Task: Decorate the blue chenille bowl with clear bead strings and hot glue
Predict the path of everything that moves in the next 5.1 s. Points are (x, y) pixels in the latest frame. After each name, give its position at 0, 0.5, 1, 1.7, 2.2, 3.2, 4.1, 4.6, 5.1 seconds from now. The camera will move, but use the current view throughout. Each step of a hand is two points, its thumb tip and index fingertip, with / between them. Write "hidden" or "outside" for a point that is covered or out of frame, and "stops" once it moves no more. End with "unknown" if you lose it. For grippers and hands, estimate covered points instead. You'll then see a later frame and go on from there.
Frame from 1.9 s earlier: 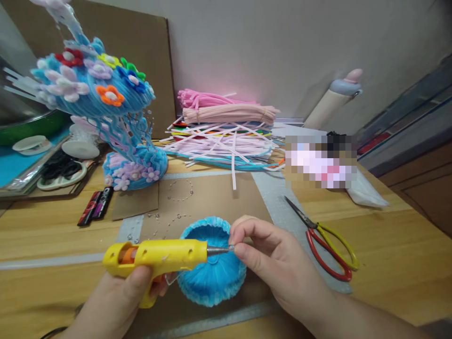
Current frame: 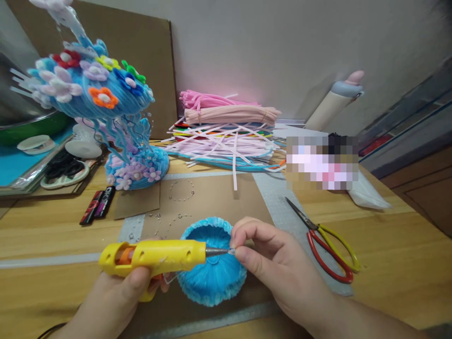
yellow hot glue gun: (156, 259) (158, 260) (158, 260) (160, 259) (154, 257) (154, 223) (156, 225) stops
clear bead string: (232, 251) (232, 252) (232, 249) (232, 251) (249, 250) (212, 255) hidden hidden hidden
left hand: (147, 266)/(158, 278) (152, 266)/(164, 273) (154, 267)/(172, 272) (155, 267)/(173, 264) (152, 265)/(164, 264) (153, 236)/(151, 226) (152, 241)/(152, 228) stops
right hand: (233, 247)/(235, 253) (232, 246)/(234, 252) (232, 246)/(234, 252) (233, 249)/(235, 255) (246, 243)/(248, 250) (221, 253)/(224, 262) (222, 249)/(223, 256) (222, 250)/(226, 259) (224, 251)/(226, 263)

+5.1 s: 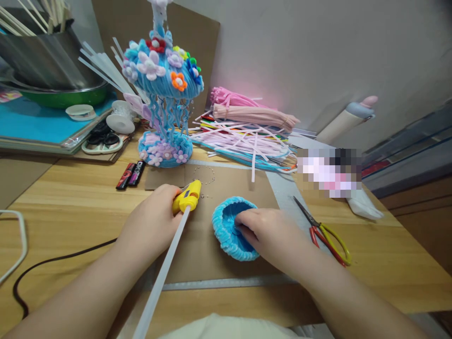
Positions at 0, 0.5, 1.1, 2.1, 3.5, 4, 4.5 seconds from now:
yellow hot glue gun: (187, 197) (188, 198) (189, 198) (188, 199) (173, 176) stops
clear bead string: hidden hidden hidden hidden (276, 219) (270, 234) (263, 251)
left hand: (185, 208)/(183, 199) (185, 208)/(184, 201) (186, 208)/(184, 203) (185, 209)/(184, 204) (179, 184)/(174, 180) (175, 184)/(170, 180) (172, 186)/(169, 182)
right hand: (245, 225)/(246, 235) (244, 228)/(246, 237) (238, 225)/(243, 234) (239, 225)/(242, 233) (285, 220)/(276, 201) (220, 221)/(202, 226) (269, 215)/(269, 206)

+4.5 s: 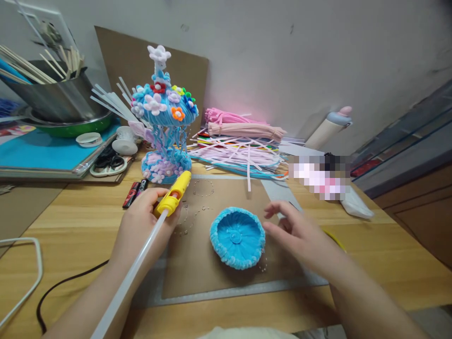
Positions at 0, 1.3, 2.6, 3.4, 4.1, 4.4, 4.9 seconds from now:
yellow hot glue gun: (175, 194) (178, 199) (324, 249) (291, 241) (294, 245) (293, 248) (287, 248)
clear bead string: (263, 256) (235, 273) (240, 275) (208, 232) (206, 234) hidden hidden
left hand: (178, 202)/(174, 199) (181, 207)/(178, 201) (233, 272)/(219, 281) (203, 232)/(198, 239) (200, 224)/(200, 225) (228, 225)/(228, 219) (236, 228)/(234, 237)
right hand: (265, 223)/(265, 214) (254, 207)/(250, 211) (322, 265)/(294, 247) (284, 261)/(265, 246) (284, 265)/(262, 245) (284, 268)/(261, 246) (280, 269)/(259, 248)

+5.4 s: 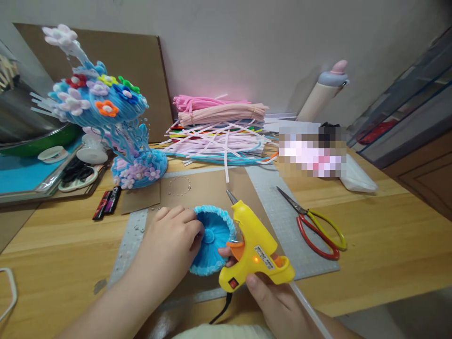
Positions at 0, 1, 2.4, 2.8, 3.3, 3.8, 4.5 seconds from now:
yellow hot glue gun: (255, 249) (254, 249) (251, 247) (252, 248) (252, 247) (303, 282) (354, 277)
left hand: (198, 232)/(198, 241) (199, 231)/(198, 239) (202, 231)/(200, 240) (199, 230)/(198, 241) (200, 232)/(198, 241) (153, 194)/(155, 194) (168, 195)/(165, 189)
right hand: (243, 280)/(227, 249) (243, 277)/(226, 252) (241, 272)/(221, 251) (241, 274)/(223, 254) (241, 277)/(224, 252) (280, 308)/(251, 289) (332, 283)/(299, 269)

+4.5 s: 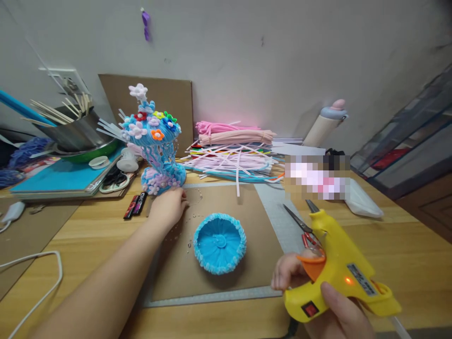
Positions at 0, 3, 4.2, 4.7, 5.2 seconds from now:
yellow hot glue gun: (339, 270) (261, 274) stops
clear bead string: (185, 199) (206, 266) stops
left hand: (187, 202)/(185, 197) (198, 263)/(203, 269) stops
right hand: (323, 275)/(298, 265) (271, 296)/(251, 295) (264, 294)/(252, 294) (265, 297)/(252, 297) (268, 298)/(247, 291)

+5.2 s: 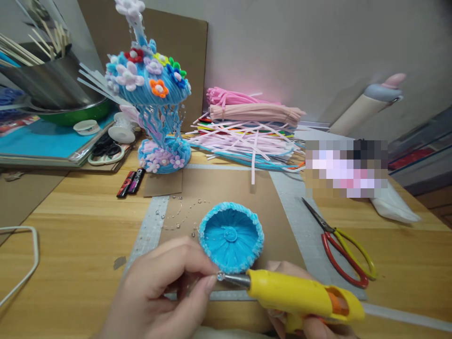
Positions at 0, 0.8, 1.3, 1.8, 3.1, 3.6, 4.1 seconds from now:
yellow hot glue gun: (298, 296) (344, 258) (343, 244) (314, 244) (303, 249) (305, 251) (314, 253)
clear bead string: (220, 276) (202, 262) (204, 219) (225, 224) (217, 224) stops
left hand: (208, 272)/(217, 286) (189, 262)/(203, 263) (205, 228)/(216, 225) (228, 222)/(219, 233) (225, 226)/(222, 228) (223, 231)/(221, 235) (220, 231)/(220, 231)
right hand: outside/(272, 311) (323, 270)/(308, 247) (310, 255)/(303, 236) (287, 255)/(273, 260) (282, 267)/(263, 260) (280, 267)/(264, 262) (282, 266)/(266, 265)

